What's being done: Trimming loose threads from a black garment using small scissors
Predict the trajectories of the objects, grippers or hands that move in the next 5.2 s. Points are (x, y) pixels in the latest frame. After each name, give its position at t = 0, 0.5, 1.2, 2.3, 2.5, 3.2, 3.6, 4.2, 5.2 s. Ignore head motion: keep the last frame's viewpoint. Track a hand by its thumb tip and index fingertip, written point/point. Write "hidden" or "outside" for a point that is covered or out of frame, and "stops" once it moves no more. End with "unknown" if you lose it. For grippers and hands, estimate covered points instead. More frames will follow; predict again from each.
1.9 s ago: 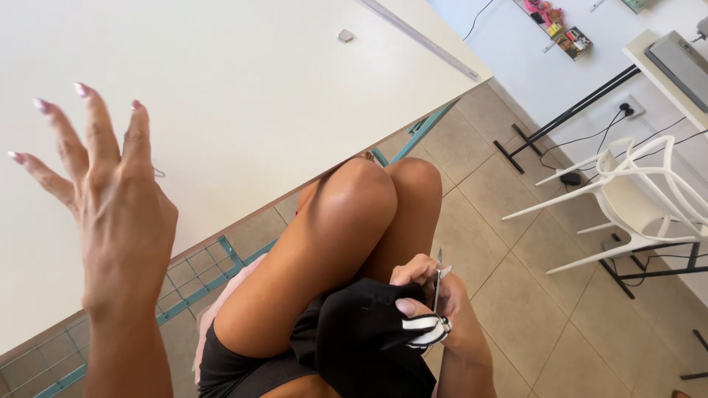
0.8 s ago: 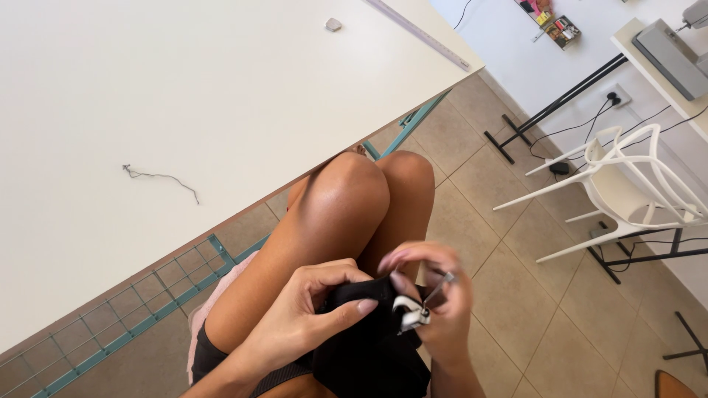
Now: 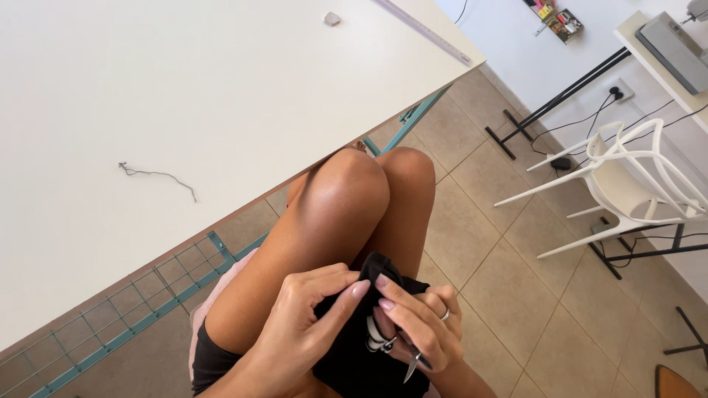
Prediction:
black garment: (361, 343) (370, 337) (372, 344) (365, 344) (366, 345) (398, 312) (403, 312) stops
small scissors with white ribbon: (409, 352) (451, 306) (425, 283) (424, 292) (434, 276) (379, 351) stops
left hand: (365, 282)/(356, 311) (358, 278)/(373, 278) (366, 284)/(370, 271) (351, 293)/(359, 299) (356, 305)/(364, 313) (371, 301)/(375, 302) (374, 300)/(379, 304) stops
right hand: (381, 305)/(389, 309) (423, 272)/(445, 261) (376, 282)/(393, 245) (376, 298)/(380, 250) (384, 285)/(388, 245) (368, 387)/(345, 382) (372, 388)/(345, 384) (374, 388)/(350, 386) (382, 386)/(355, 394)

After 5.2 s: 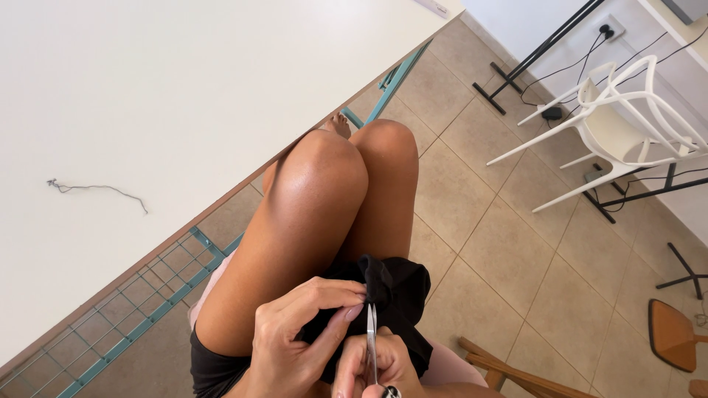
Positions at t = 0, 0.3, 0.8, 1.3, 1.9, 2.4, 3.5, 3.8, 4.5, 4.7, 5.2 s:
black garment: (391, 310) (393, 309) (371, 336) (367, 349) (374, 349) (404, 321) (328, 261) (319, 250) (326, 251) (327, 252) (331, 259)
small scissors with white ribbon: (372, 352) (378, 349) (430, 324) (407, 304) (415, 308) (550, 262) (335, 113) (371, 205) (397, 229) (394, 230) (357, 228)
left hand: (353, 305)/(361, 305) (356, 306)/(361, 308) (349, 315)/(363, 310) (350, 308)/(345, 299) (357, 305)/(377, 286) (334, 317)/(339, 327) (280, 213)/(265, 192) (267, 206)/(258, 184) (267, 199)/(275, 181) (267, 195)/(275, 184) (282, 193)/(290, 185)
right hand: (369, 391)/(347, 393) (372, 393)/(350, 389) (385, 307)/(385, 272) (363, 313)/(365, 285) (370, 308)/(376, 271) (493, 211)/(518, 229) (293, 117)/(301, 87) (327, 204)/(347, 177) (367, 210)/(367, 212) (363, 212)/(364, 213) (331, 201)/(337, 187)

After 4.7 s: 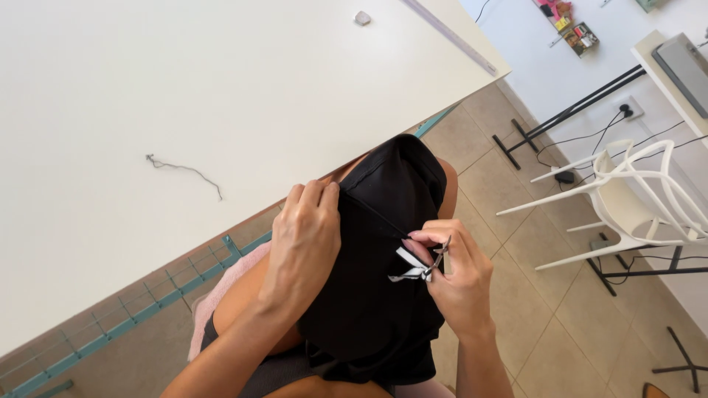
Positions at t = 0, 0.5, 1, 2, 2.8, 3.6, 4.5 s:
black garment: (371, 268) (379, 273) (378, 279) (397, 291) (419, 272) stops
small scissors with white ribbon: (439, 258) (409, 249) (403, 231) (447, 285) (404, 353) (403, 341) (407, 343)
left hand: (323, 205)/(332, 196) (343, 205)/(352, 200) (333, 216)/(348, 214) (383, 291)/(387, 291) (389, 314)/(404, 314) (392, 330)/(403, 309) (395, 323)/(404, 308)
right hand: (410, 236)/(415, 237) (388, 220)/(399, 209) (388, 206)/(389, 215) (407, 264)/(417, 259) (359, 383)/(387, 357) (397, 330)/(397, 343) (370, 359)/(401, 351)

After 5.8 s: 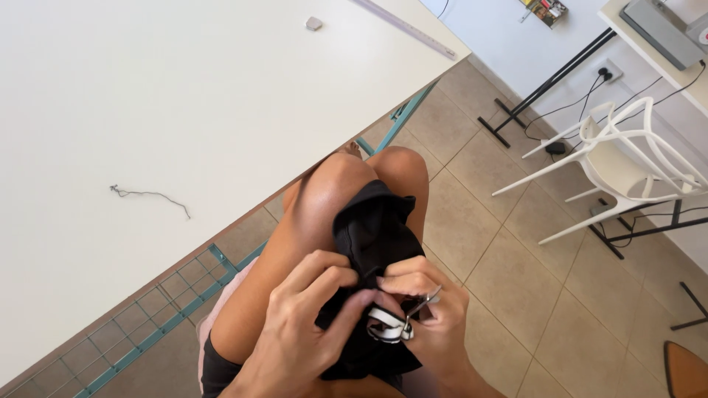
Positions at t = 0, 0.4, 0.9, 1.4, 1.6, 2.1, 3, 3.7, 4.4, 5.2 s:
black garment: (374, 276) (375, 279) (389, 275) (393, 268) (394, 267) (394, 267) (396, 268) (382, 285) (382, 288) (375, 282)
small scissors with white ribbon: (419, 307) (424, 290) (401, 362) (385, 333) (385, 332) (384, 337) (388, 339) (426, 309) (441, 312) (396, 312)
left hand: (370, 288)/(358, 288) (365, 308)/(360, 307) (368, 301)/(361, 304) (360, 301)/(367, 304) (359, 301)/(370, 309) (354, 299)/(366, 309) (364, 309)/(375, 318) (366, 310)/(373, 309) (353, 286)/(353, 283) (350, 280)/(359, 257)
right hand: (373, 290)/(377, 289) (380, 293)/(383, 294) (361, 364)/(381, 351) (354, 338)/(361, 320) (356, 338)/(361, 325) (393, 371)/(346, 357) (348, 371)/(354, 358) (374, 318)/(378, 284) (391, 290)/(402, 298) (377, 283)/(371, 280)

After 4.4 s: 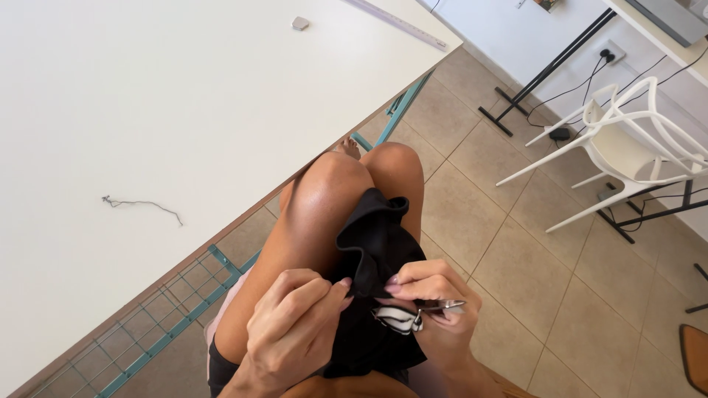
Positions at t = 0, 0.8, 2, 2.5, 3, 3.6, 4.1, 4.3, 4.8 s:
black garment: (374, 287) (367, 281) (369, 290) (381, 283) (384, 280) stops
small scissors with white ribbon: (435, 308) (390, 310) (432, 301) (382, 345) (383, 349) (383, 353) stops
left hand: (344, 286)/(343, 284) (341, 281)/(349, 258) (352, 304)/(357, 307) (346, 300)/(359, 306) (346, 314)/(357, 313) (347, 311)/(355, 315) (353, 310)/(357, 317) (351, 309)/(359, 316) (354, 313)/(361, 322)
right hand: (384, 289)/(396, 297) (369, 282)/(363, 279) (408, 299)/(398, 293) (384, 367)/(357, 343) (351, 380)/(356, 362) (351, 386)/(357, 361) (353, 386)/(358, 366) (353, 386)/(358, 369) (350, 389)/(356, 381)

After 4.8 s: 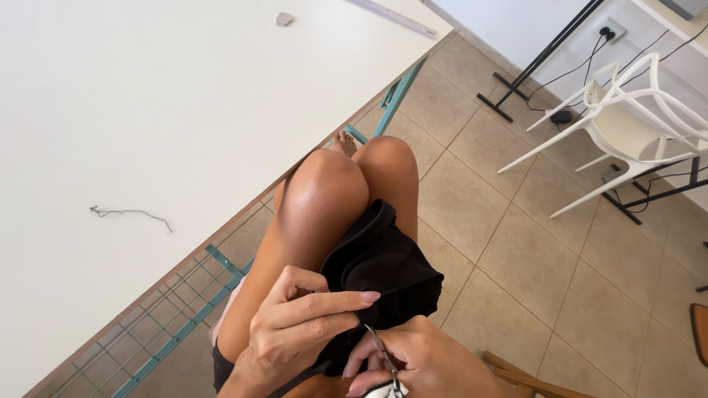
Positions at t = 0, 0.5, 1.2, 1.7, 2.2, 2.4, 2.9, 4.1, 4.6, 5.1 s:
black garment: (381, 280) (380, 280) (380, 281) (373, 295) (371, 288) (368, 286) (372, 287) (378, 279) stops
small scissors with white ribbon: (384, 353) (384, 350) (385, 347) (449, 302) (434, 314) (427, 316) (435, 329) (376, 349) stops
left hand: (346, 314)/(354, 322) (348, 311)/(352, 320) (347, 321)/(360, 321) (347, 317)/(356, 311) (338, 298)/(346, 299) (347, 300)/(354, 291) (355, 310)/(354, 301) (342, 327)/(352, 313) (342, 329)/(352, 313) (371, 383)/(359, 311)
right hand: (348, 389)/(355, 380) (353, 381)/(353, 368) (357, 371)/(355, 369) (395, 309)/(389, 261) (386, 294)/(386, 296) (383, 289)/(381, 290) (399, 371)/(391, 349) (343, 397)/(358, 389) (336, 395)/(356, 387) (340, 387)/(356, 387)

